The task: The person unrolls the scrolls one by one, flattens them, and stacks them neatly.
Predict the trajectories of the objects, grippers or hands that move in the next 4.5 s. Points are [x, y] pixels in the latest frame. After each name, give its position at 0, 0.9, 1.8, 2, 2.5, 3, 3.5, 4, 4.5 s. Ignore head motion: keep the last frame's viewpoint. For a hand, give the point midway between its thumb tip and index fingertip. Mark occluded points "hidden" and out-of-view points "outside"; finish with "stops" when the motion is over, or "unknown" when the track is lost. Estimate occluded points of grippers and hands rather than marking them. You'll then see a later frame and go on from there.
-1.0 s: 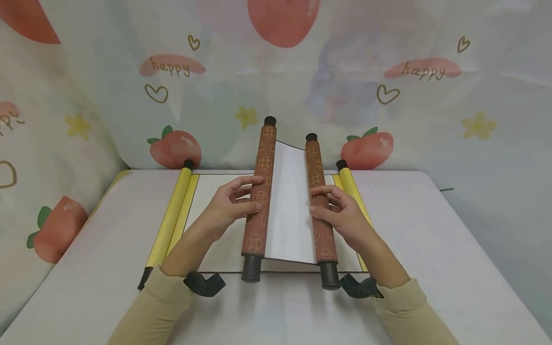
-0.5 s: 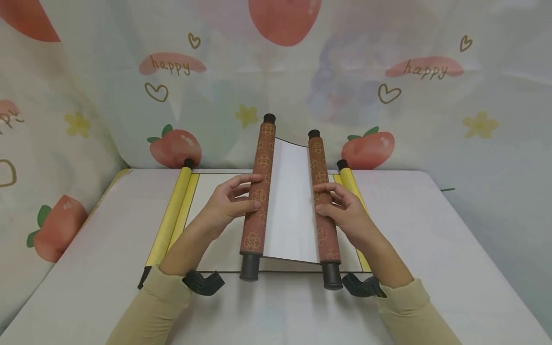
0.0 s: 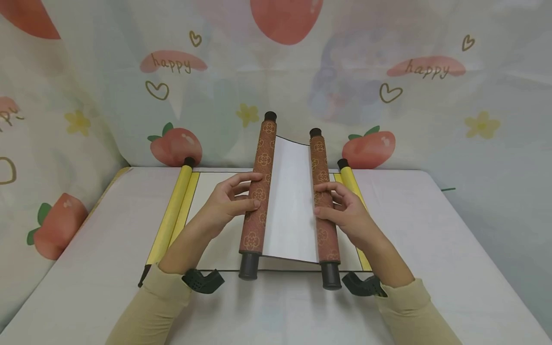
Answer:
left hand: [271, 189] [268, 188] [267, 187] [267, 187] [265, 186] [265, 186] [264, 186] stops

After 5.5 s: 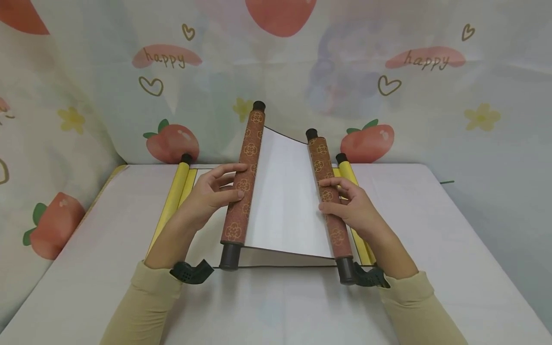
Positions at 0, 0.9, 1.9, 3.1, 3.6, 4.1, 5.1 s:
left hand: [255, 181] [253, 180] [251, 178] [248, 177] [247, 175] stops
right hand: [329, 195] [336, 188] [339, 189] [341, 188] [341, 188] [345, 185] [348, 184]

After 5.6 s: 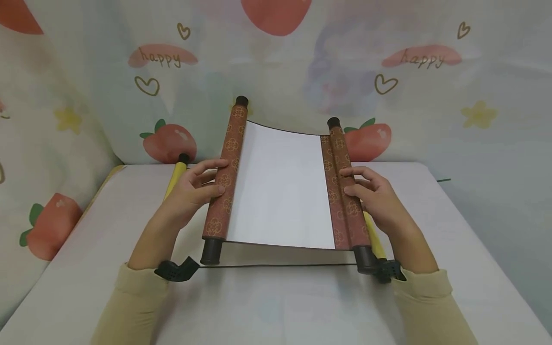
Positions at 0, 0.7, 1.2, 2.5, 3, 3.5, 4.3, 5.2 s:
red-brown patterned scroll: [287, 188] [279, 194] [277, 196] [273, 197] stops
left hand: [237, 176] [233, 187] [230, 191] [223, 191] [223, 193] [221, 190] [218, 193] [212, 191]

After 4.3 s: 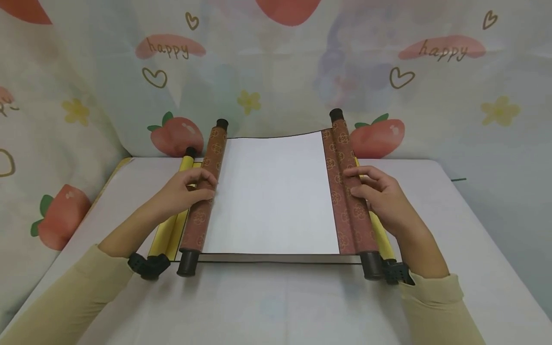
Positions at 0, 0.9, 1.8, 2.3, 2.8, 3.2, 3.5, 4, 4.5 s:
left hand: [225, 189] [219, 187] [213, 186] [212, 187] [212, 186] [209, 184] [208, 184] [207, 185] [203, 182]

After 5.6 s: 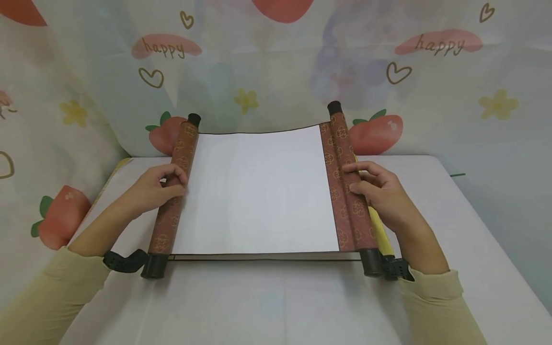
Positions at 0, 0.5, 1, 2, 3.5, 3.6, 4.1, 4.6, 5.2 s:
red-brown patterned scroll: [263, 192] [264, 192] [262, 193] [260, 196] [255, 195] [254, 195] stops
left hand: [195, 187] [198, 188] [197, 189] [193, 195] [177, 194] [178, 193] [175, 190] [169, 186] [167, 191]

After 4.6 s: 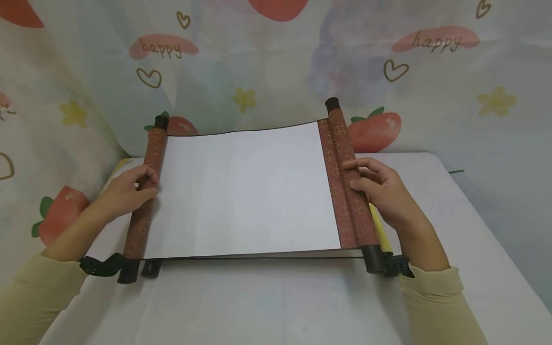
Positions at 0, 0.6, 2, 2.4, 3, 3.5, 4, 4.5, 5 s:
red-brown patterned scroll: [249, 192] [249, 192] [243, 194] [242, 194] [242, 195] [236, 198] [243, 199] [242, 206] [244, 205]
left hand: [168, 186] [166, 190] [154, 186] [151, 185] [151, 187] [141, 188] [147, 185] [150, 187] [156, 190]
right hand: [357, 174] [357, 174] [357, 174] [357, 174] [358, 173] [354, 179] [363, 190] [358, 198] [356, 197]

